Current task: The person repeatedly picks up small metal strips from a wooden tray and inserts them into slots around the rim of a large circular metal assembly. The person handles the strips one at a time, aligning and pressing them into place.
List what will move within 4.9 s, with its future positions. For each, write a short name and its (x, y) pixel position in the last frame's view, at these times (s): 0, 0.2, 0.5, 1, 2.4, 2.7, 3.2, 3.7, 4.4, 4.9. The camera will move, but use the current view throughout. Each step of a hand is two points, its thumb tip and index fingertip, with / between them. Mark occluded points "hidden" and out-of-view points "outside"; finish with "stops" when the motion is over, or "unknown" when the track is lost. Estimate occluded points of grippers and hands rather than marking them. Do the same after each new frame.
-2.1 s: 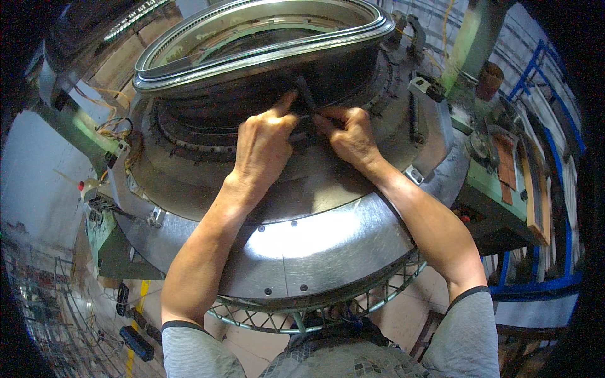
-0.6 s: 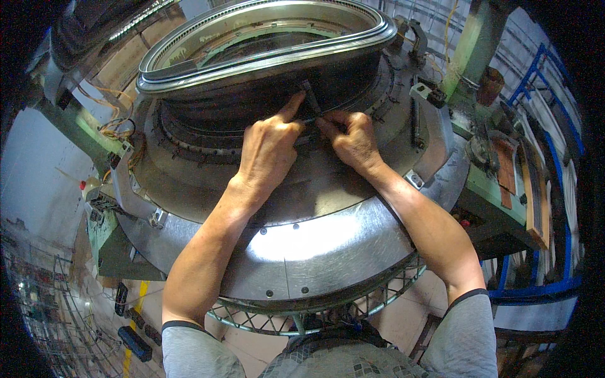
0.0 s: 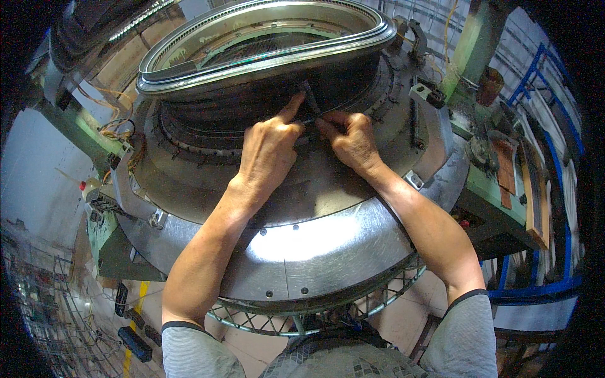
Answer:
thin dark metal strip: (311, 99) (311, 99) (312, 99) (313, 99) (314, 101) (315, 102) (311, 105) (313, 121) (312, 106) hidden
left hand: (284, 138)/(296, 132) (284, 136)/(296, 132) (286, 135)/(297, 134) (287, 137)/(296, 136) (287, 136)/(302, 131) (288, 135)/(303, 130) (276, 129)/(301, 89) (283, 132)/(301, 109) (276, 114)/(277, 115) (272, 113)/(275, 113)
right hand: (318, 124)/(320, 122) (318, 124)/(320, 121) (320, 124)/(321, 121) (320, 124)/(321, 122) (324, 123)/(324, 124) (325, 124)/(325, 124) (315, 127)/(318, 124) (325, 148)/(328, 149) (315, 121)/(320, 123) (310, 94)/(329, 92)

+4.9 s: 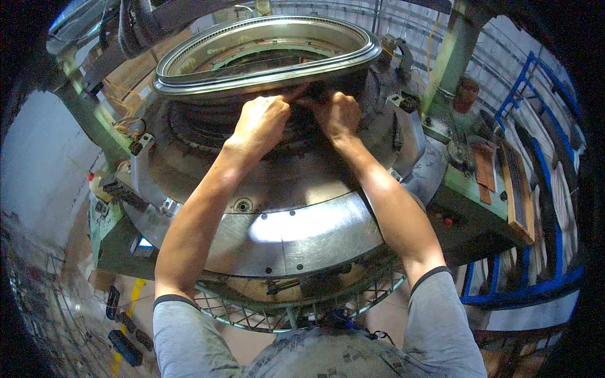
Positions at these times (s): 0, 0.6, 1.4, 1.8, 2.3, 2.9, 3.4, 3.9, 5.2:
left hand: (275, 119)/(277, 119) (279, 123)/(280, 109) (295, 137)/(307, 121) (292, 150)/(296, 134) (302, 145)/(311, 122) (303, 147)/(310, 125) (303, 148)/(309, 127) (302, 147)/(307, 126) (302, 142)/(308, 123)
right hand: (306, 105)/(322, 104) (309, 95)/(302, 95) (323, 120)/(321, 123) (320, 122)/(321, 120) (318, 122)/(318, 119) (319, 121)/(320, 119) stops

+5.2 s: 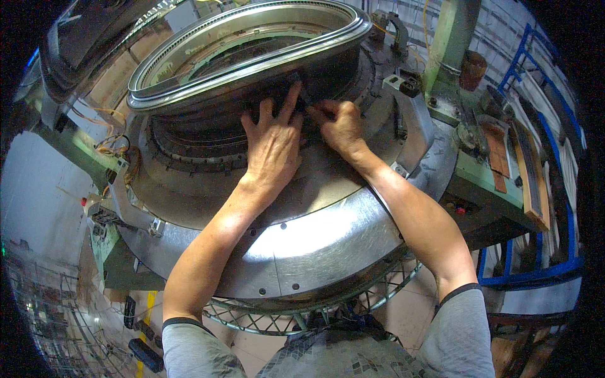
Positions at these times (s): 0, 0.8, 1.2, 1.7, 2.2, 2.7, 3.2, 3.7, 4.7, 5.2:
thin dark metal strip: (304, 93) (309, 127) (313, 128) hidden hidden hidden hidden hidden hidden hidden
stack of notched metal strips: hidden hidden hidden hidden hidden hidden hidden hidden (517, 143) (502, 222)
left hand: (290, 140)/(295, 118) (286, 144)/(282, 143) (297, 152)/(284, 139) (281, 124)/(273, 120) (275, 157)/(266, 153) (261, 145)/(271, 125) (233, 144)/(255, 122) (407, 211)/(425, 178) (485, 253)/(489, 237) (512, 225)/(498, 208)
right hand: (308, 109)/(313, 107) (326, 142)/(329, 144) (332, 143)/(338, 144) (299, 97)/(309, 100) (299, 79)/(293, 80) (306, 76)/(296, 73) (362, 201)/(358, 187) (543, 170)/(542, 165) (520, 143)/(521, 141) (512, 227)/(516, 216)

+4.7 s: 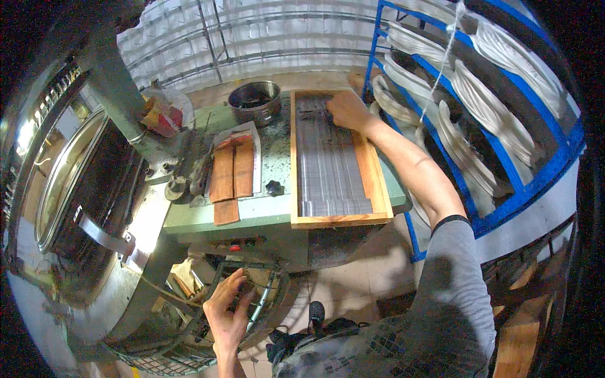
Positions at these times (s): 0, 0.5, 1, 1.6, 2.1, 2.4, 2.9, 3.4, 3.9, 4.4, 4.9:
stack of notched metal strips: (331, 115) (206, 270) (167, 358) (143, 365) (100, 366) (105, 348) (122, 366) (129, 372) (128, 367) (130, 376) (128, 376)
left hand: (247, 295)/(241, 277) (209, 273)/(196, 256) (168, 358)/(163, 346) (150, 373)/(146, 362) (106, 367)/(99, 357) (110, 360)/(108, 352) (127, 376)/(125, 367) outside/(133, 375) outside/(130, 368) outside/(133, 375) outside/(130, 376)
right hand: (336, 112)/(338, 110) (244, 265)/(236, 253) (160, 349)/(154, 335) (129, 355)/(128, 345) (122, 346)/(123, 337) (127, 355)/(132, 356) (116, 364)/(118, 359) (123, 370)/(125, 365) (131, 374)/(132, 366) (122, 364)/(125, 365) (120, 368)/(125, 367)

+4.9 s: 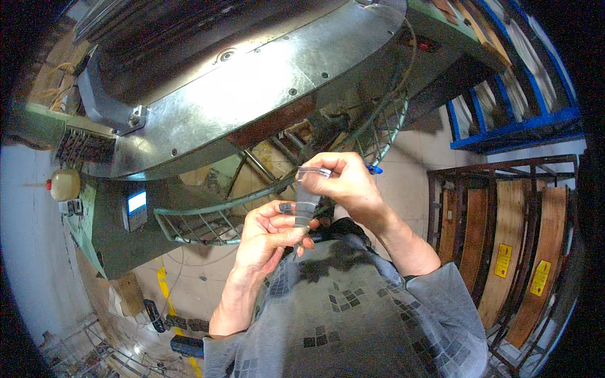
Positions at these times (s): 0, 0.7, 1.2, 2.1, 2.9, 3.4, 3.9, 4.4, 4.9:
stack of notched metal strips: (306, 202) (307, 200) (302, 201) (239, 193) (249, 213) (275, 225) (248, 197) (271, 215) (327, 236)
left hand: (302, 230)/(300, 207) (298, 232)/(295, 208) (296, 231)/(290, 203) (243, 204)/(240, 188) (254, 235)/(255, 208) (276, 255)/(274, 228) (253, 209)/(245, 186) (277, 236)/(275, 216) (329, 258)/(327, 235)
right hand: (297, 183)/(300, 182) (311, 177)/(313, 177) (314, 174)/(309, 182) (232, 175)/(230, 175) (246, 191)/(248, 185) (292, 175)/(283, 177) (238, 178)/(238, 174) (298, 179)/(296, 172) (325, 217)/(319, 211)

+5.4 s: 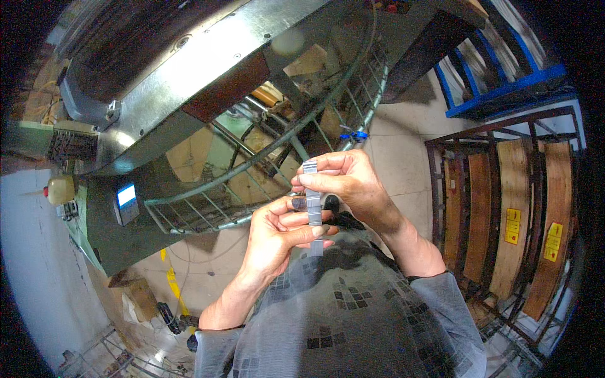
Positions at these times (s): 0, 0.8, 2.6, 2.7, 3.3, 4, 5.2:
stack of notched metal strips: (314, 206) (214, 183) (317, 202) (317, 202) (326, 210) (315, 199) (225, 142)
left hand: (321, 227)/(315, 200) (212, 183)/(216, 174) (324, 212)/(322, 194) (325, 212)/(323, 194) (332, 218)/(331, 200) (322, 211)/(320, 190) (246, 168)/(228, 140)
right hand: (305, 179)/(300, 175) (200, 162)/(205, 167) (316, 182)/(305, 169) (319, 184)/(307, 167) (317, 188)/(313, 184) (309, 179)/(305, 179) (275, 166)/(270, 134)

